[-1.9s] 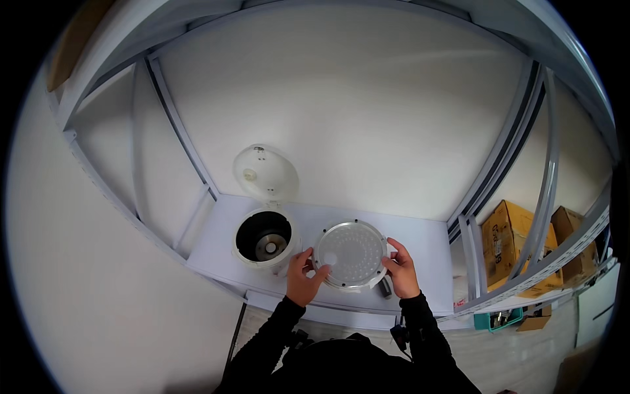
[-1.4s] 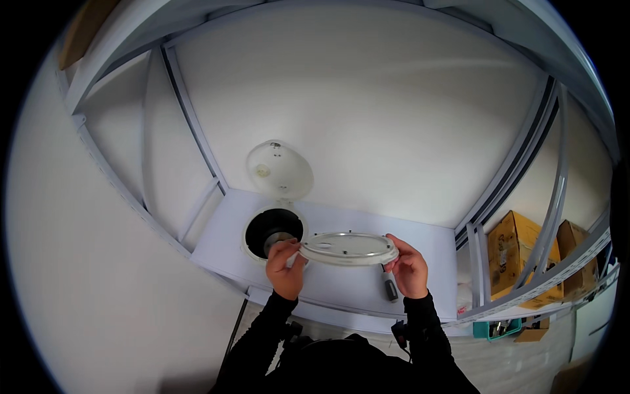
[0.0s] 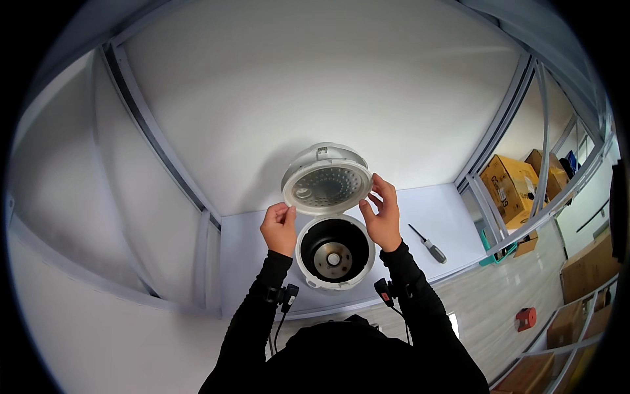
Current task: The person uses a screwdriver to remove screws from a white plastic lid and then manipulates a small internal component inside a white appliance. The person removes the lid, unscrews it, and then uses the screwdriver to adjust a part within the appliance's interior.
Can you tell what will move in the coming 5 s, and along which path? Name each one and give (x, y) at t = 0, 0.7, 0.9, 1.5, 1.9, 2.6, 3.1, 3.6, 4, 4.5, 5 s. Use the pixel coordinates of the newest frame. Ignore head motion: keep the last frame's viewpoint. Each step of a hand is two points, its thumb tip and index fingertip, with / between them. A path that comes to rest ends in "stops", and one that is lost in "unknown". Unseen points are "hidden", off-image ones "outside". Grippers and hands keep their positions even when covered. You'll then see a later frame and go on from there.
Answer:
gray-handled screwdriver: (429, 245) (429, 245) (429, 245) (429, 245) (429, 245) (420, 243) (437, 233) (390, 252) (348, 253) (343, 253) (341, 256)
left hand: (292, 208)/(286, 205) (290, 206)/(283, 204) (291, 206)/(284, 203) (297, 218)/(282, 208) (357, 234)/(353, 229) (416, 256)/(413, 254) (407, 258)/(404, 256) (328, 273)/(320, 264) (328, 281)/(318, 267) stops
right hand: (362, 202)/(374, 175) (356, 205)/(368, 180) (355, 206)/(367, 179) (368, 213)/(377, 189) (398, 224)/(401, 207) (426, 261)/(424, 246) (439, 236)/(437, 225) (388, 252)/(392, 231) (343, 258)/(349, 240) (338, 254)/(346, 240) (337, 256)/(345, 242)

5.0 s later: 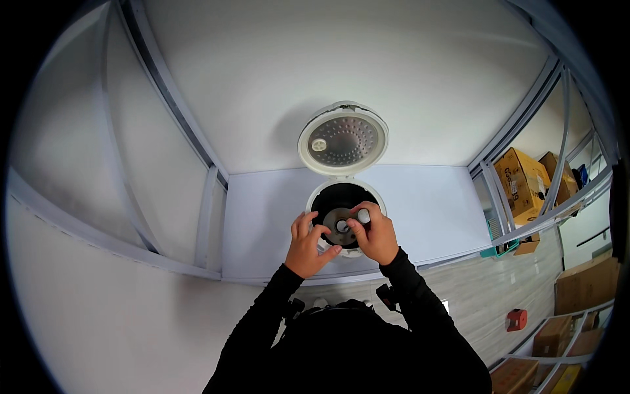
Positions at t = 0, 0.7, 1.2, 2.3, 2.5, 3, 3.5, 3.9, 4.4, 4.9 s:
round white and metal inner lid: (344, 142) (344, 142) (344, 142) (344, 142) (344, 142) (344, 142) (344, 142) (344, 142) (343, 142) (351, 154)
gray-handled screwdriver: (354, 220) (417, 213) (417, 213) (394, 233) (392, 230) (385, 230) stops
left hand: (338, 248)/(327, 234) (330, 239)/(323, 223) (414, 241)/(413, 227) (389, 247)/(381, 235) (386, 248)/(378, 235) (386, 253)/(379, 238) (387, 250)/(387, 238) (304, 200)/(289, 177) (313, 184)/(297, 157) (312, 178)/(301, 168)
right hand: (348, 221)/(357, 208) (416, 228)/(430, 224) (411, 221)/(416, 218) (387, 246)/(389, 236) (382, 245)/(384, 234) (375, 244)/(379, 229) (380, 225)/(386, 211) (382, 176)/(394, 154) (369, 180)/(386, 150) (382, 177)/(396, 156)

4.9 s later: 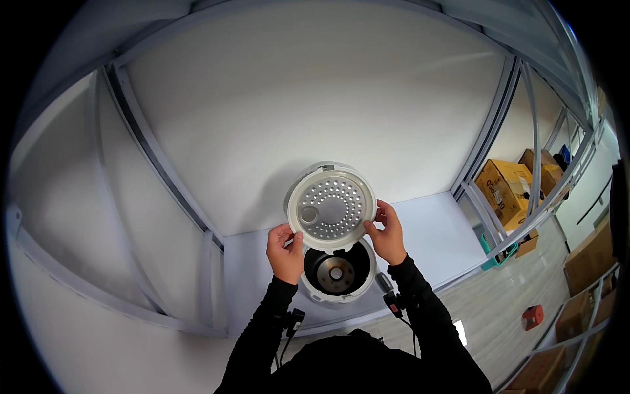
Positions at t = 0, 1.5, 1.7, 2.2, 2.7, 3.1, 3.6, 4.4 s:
round white and metal inner lid: (332, 208) (416, 258) (413, 259) (407, 261) (397, 262) stops
gray-handled screwdriver: (381, 279) (381, 279) (381, 279) (381, 279) (372, 271) (391, 259) (456, 242) (452, 253)
left hand: (300, 234)/(289, 226) (396, 275)/(378, 262) (394, 275)/(376, 263) (387, 275)/(374, 265) (372, 285)/(359, 284) (388, 274)/(379, 275) (434, 265)/(427, 259) (411, 280)/(409, 278)
right hand: (365, 223)/(375, 201) (428, 276)/(427, 247) (425, 279)/(424, 248) (418, 279)/(416, 256) (412, 279)/(407, 259) (415, 278)/(408, 254) (437, 256)/(438, 241) (433, 262)/(434, 242)

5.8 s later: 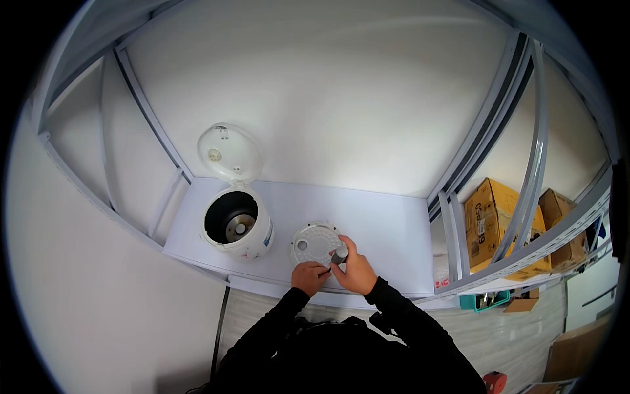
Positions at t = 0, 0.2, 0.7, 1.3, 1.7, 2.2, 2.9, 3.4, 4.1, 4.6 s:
gray-handled screwdriver: (337, 258) (333, 258) (329, 255) (331, 260) (329, 263) (330, 262) (330, 262) (332, 261) (370, 242) (364, 237)
right hand: (333, 266)/(341, 238) (330, 264)/(334, 240) (331, 258)/(326, 240) (328, 260)/(334, 248) (332, 262)/(336, 252) (339, 260)/(338, 251) (333, 257)/(337, 247) (336, 260)/(339, 248) (381, 239)/(392, 229) (367, 235)/(371, 223)

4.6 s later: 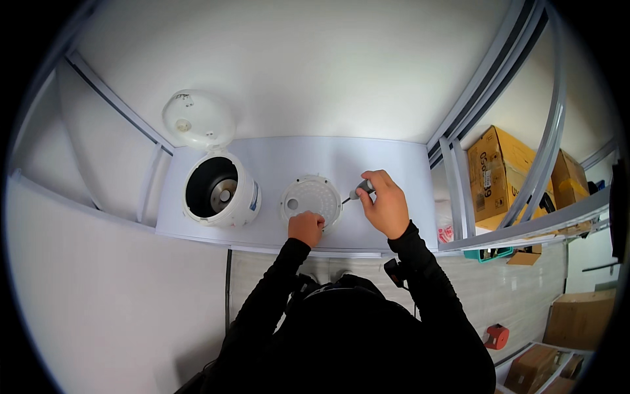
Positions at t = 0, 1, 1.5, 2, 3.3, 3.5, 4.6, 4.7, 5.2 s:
gray-handled screwdriver: (357, 193) (351, 195) (345, 195) (342, 193) (347, 195) (347, 195) (346, 188) stops
left hand: (321, 224)/(321, 223) (335, 218)/(336, 206) (335, 217)/(336, 207) (334, 217)/(335, 207) (335, 217)/(337, 208) (335, 217)/(336, 206) (339, 207)/(336, 205) stops
right hand: (361, 191)/(365, 178) (355, 193)/(353, 179) (342, 195)/(342, 181) (343, 190)/(344, 178) (347, 189)/(345, 176) (350, 189)/(347, 178) (350, 189)/(344, 176) (348, 188)/(342, 177) (344, 188)/(339, 178)

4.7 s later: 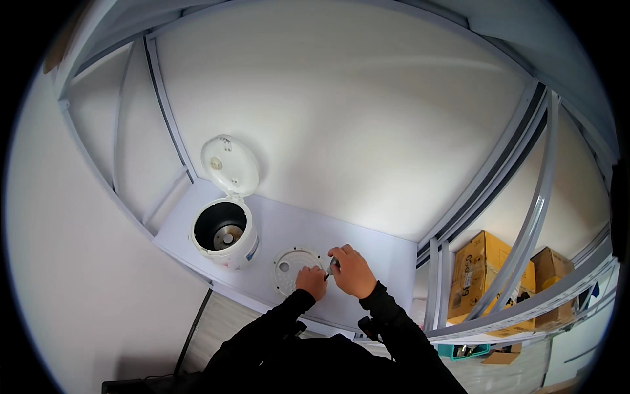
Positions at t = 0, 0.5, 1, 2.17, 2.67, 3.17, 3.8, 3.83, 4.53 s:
gray-handled screwdriver: (332, 266) (329, 265) (330, 264) (332, 268) (330, 265) (329, 264) (329, 263) (328, 263) (345, 252)
right hand: (334, 266)/(332, 255) (331, 265)/(329, 255) (332, 266)/(330, 251) (332, 267)/(333, 250) (329, 266)/(330, 252) (329, 266)/(329, 251) (330, 265)/(326, 249) (330, 264)/(326, 248) (352, 252)/(354, 235)

